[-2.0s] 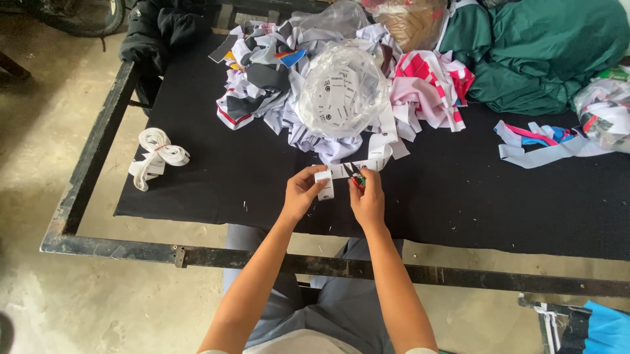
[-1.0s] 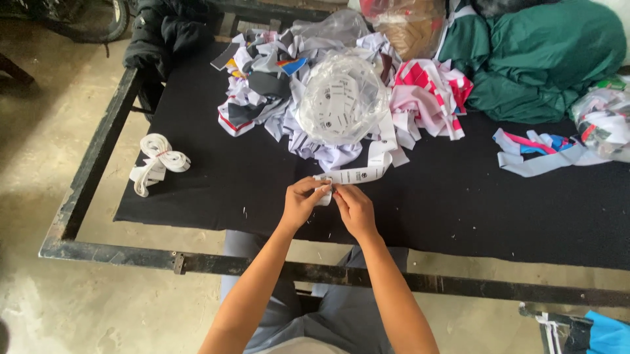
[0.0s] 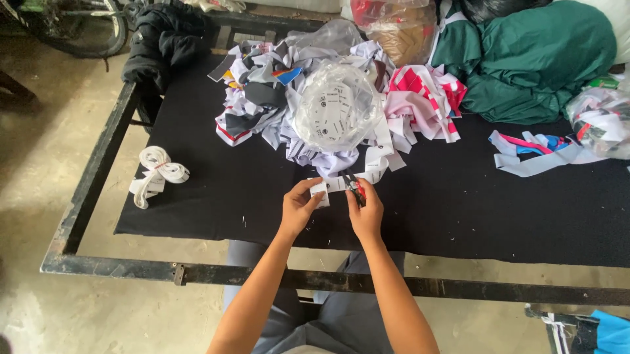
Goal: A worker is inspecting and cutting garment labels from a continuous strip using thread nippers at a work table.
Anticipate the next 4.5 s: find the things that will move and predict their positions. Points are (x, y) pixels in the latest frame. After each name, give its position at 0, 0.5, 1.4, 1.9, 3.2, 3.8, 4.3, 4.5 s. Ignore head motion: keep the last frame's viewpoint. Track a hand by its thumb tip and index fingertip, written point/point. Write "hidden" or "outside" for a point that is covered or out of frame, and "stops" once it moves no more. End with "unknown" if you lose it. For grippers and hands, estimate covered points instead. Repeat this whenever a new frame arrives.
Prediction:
red and green thread nippers: (356, 191) (350, 187) (353, 191) (350, 195) (351, 196) (351, 191) (345, 192) (342, 192)
right hand: (347, 190)/(357, 178) (351, 191)/(351, 184) (352, 188)/(353, 193) (353, 188)/(353, 197) (359, 185)/(355, 199) (361, 179)/(355, 194) (360, 179)/(354, 197) (356, 180)/(351, 201)

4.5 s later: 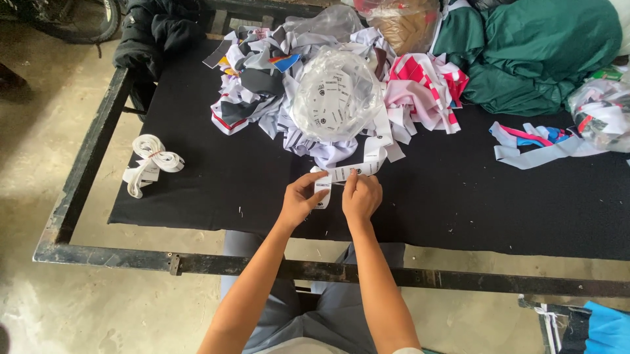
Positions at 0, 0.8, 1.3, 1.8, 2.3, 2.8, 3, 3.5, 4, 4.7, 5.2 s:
red and green thread nippers: (342, 183) (341, 183) (339, 184) (339, 184) (339, 183) (337, 183) (337, 183) (370, 185) (386, 194) stops
cut white garment label: (322, 192) (325, 196) (326, 198) (326, 199) (326, 200) (327, 201) (326, 201) (327, 196) (327, 194) (337, 191) (333, 182)
right hand: (355, 171)/(351, 192) (353, 170)/(349, 192) (353, 171)/(349, 192) (353, 171)/(349, 192) (352, 171)/(348, 193) (350, 172)/(346, 193) (350, 172)/(345, 192) (385, 176)/(375, 189) (344, 185)/(344, 180) (344, 180)/(346, 178) (333, 186)/(340, 175)

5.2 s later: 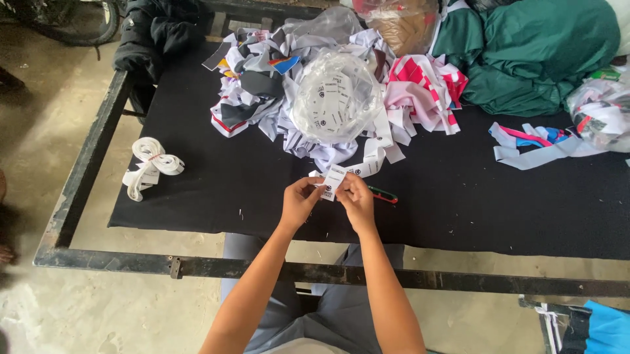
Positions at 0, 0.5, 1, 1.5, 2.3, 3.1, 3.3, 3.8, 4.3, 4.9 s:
long white label strip: (359, 169) (359, 169) (344, 170) (335, 172) (360, 169) (355, 173) (353, 174) (353, 172) (362, 176) (364, 179)
cut white garment label: (333, 183) (346, 167) (329, 99) (330, 89) (332, 104) stops
left hand: (323, 189)/(324, 183) (325, 189)/(327, 184) (325, 185)/(329, 181) (325, 186)/(329, 182) (339, 192)/(342, 175) (341, 202)/(343, 182) (344, 209)/(346, 184) (340, 202)/(341, 182) (335, 197)/(335, 181) (337, 202)/(336, 188)
right hand: (333, 187)/(340, 176) (349, 168)/(348, 169) (330, 101)/(333, 96) (332, 99)/(338, 96) (342, 179)/(345, 168) (343, 186)/(342, 178) (346, 185)/(344, 177) (344, 186)/(344, 181) (340, 195)/(332, 187) (340, 197)/(336, 191)

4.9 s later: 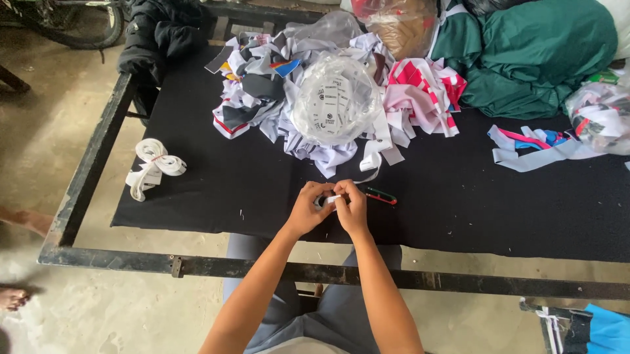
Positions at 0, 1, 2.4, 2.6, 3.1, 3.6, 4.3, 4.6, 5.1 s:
red and green thread nippers: (380, 196) (377, 196) (343, 189) (353, 185) (337, 182) (338, 187) stops
long white label strip: (362, 180) (349, 184) (337, 187) (338, 188) (334, 193) stops
left hand: (336, 203)/(335, 189) (318, 183)/(315, 185) (314, 183)/(312, 184) (312, 180)/(311, 182) (323, 185)/(325, 182) (324, 186)/(328, 189) stops
right hand: (340, 198)/(335, 192) (374, 187)/(371, 186) (344, 194)/(340, 182) (353, 185)/(351, 178) (340, 186)/(334, 179) (340, 187)/(338, 185) (338, 188)/(335, 190) stops

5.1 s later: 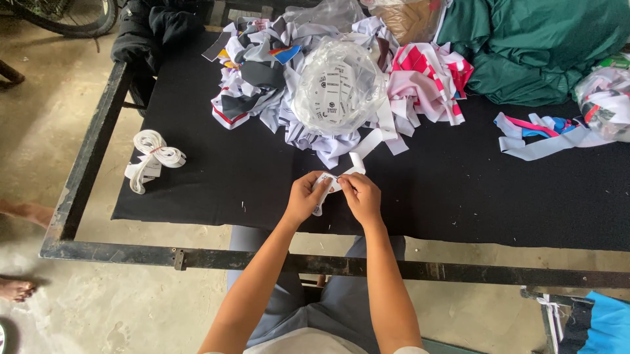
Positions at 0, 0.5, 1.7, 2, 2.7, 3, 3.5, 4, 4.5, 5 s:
red and green thread nippers: (339, 179) (339, 178) (344, 180) (347, 184) (388, 189) (393, 184) (406, 188) stops
long white label strip: (335, 185) (335, 185) (335, 184) (335, 183) (355, 178) (296, 174) (304, 165) (314, 165) (352, 167) (347, 190)
left hand: (329, 179)/(332, 179) (330, 178)/(333, 178) (330, 181)/(332, 180) (338, 192)/(336, 179) (322, 179)/(319, 179) (262, 165)/(256, 164) (302, 166)/(277, 152) (362, 154)/(355, 134) (362, 172)/(355, 162) (347, 185)/(339, 172)
right hand: (339, 178)/(339, 180) (339, 178)/(338, 180) (341, 177)/(340, 177) (338, 183)/(339, 184) (403, 177)/(397, 176) (394, 167)/(389, 163) (363, 140)/(374, 142) (390, 130)/(376, 115) (391, 141)/(385, 132) (366, 161)/(363, 156)

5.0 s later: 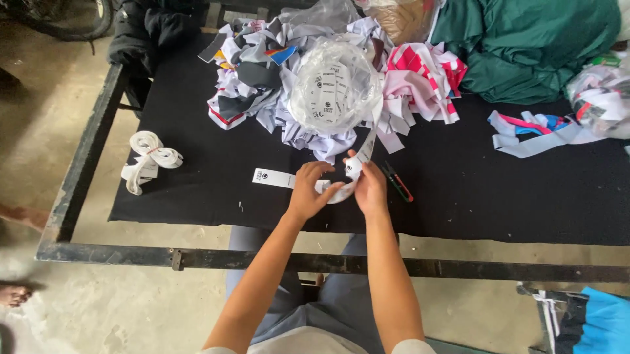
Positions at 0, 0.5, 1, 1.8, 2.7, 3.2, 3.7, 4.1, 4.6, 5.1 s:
long white label strip: (344, 189) (340, 177) (339, 172) (348, 164) (358, 169) (338, 172) (335, 164) (330, 167) (360, 169) (357, 166)
left hand: (344, 184)/(335, 172) (337, 181)/(334, 161) (338, 181)/(331, 183) (328, 177)/(326, 171) (316, 169)/(314, 159) (296, 160)/(293, 151) (331, 181)/(320, 149) (333, 179)/(323, 160) (328, 175)/(323, 174) (305, 161)/(307, 167)
right hand: (362, 160)/(358, 156) (338, 171)/(336, 168) (356, 161)/(351, 161) (373, 165)/(367, 147) (422, 170)/(424, 156) (369, 166)/(365, 151) (332, 177)/(326, 162) (333, 175)/(327, 158) (408, 167)/(407, 154) (404, 166)/(410, 154)

